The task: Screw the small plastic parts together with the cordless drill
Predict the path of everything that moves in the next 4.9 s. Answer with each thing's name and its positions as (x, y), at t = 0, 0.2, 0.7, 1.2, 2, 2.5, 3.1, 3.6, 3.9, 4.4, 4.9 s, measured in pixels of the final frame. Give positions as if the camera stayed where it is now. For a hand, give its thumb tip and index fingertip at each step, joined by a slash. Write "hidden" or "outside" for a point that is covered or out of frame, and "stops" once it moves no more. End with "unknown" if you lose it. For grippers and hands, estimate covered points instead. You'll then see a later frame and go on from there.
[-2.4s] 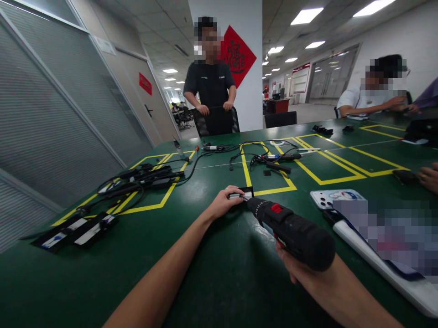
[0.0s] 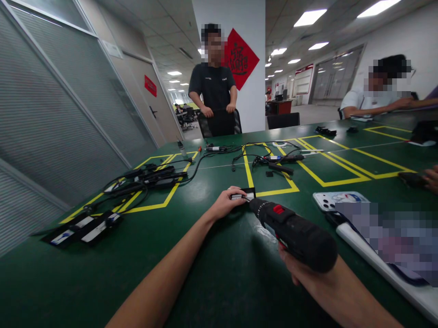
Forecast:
right hand: (286, 249)/(276, 234) (288, 249)/(275, 232) (287, 249)/(276, 237) (285, 250)/(279, 248) (286, 249)/(277, 236) (285, 251)/(286, 266) (285, 250)/(280, 251) unknown

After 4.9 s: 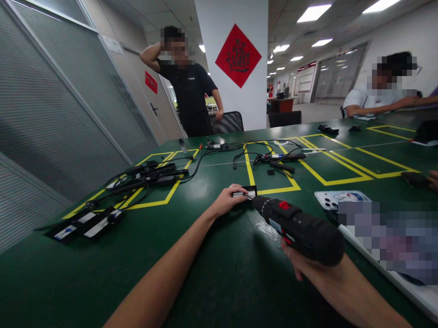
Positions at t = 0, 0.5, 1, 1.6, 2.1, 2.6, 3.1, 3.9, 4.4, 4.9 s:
black and red cordless drill: (302, 231) (303, 230) (303, 230) (303, 230) (311, 236) (304, 233) (301, 230) (294, 233) (293, 234) (289, 235)
right hand: (287, 247)/(288, 257) (287, 247)/(299, 274) (288, 248)/(297, 268) (289, 246)/(295, 267) (294, 250)/(291, 254) (289, 248)/(289, 237) (289, 245)/(289, 254) (286, 248)/(280, 225) (284, 248)/(277, 222) (286, 254)/(278, 231)

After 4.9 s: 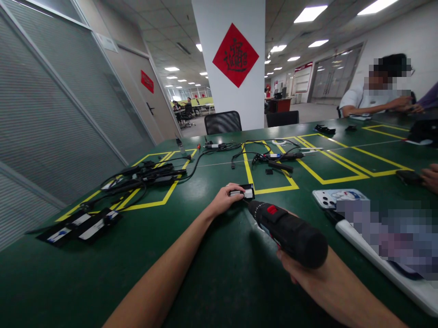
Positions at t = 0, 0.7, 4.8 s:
right hand: (285, 253)/(277, 230) (283, 250)/(274, 219) (289, 253)/(278, 212)

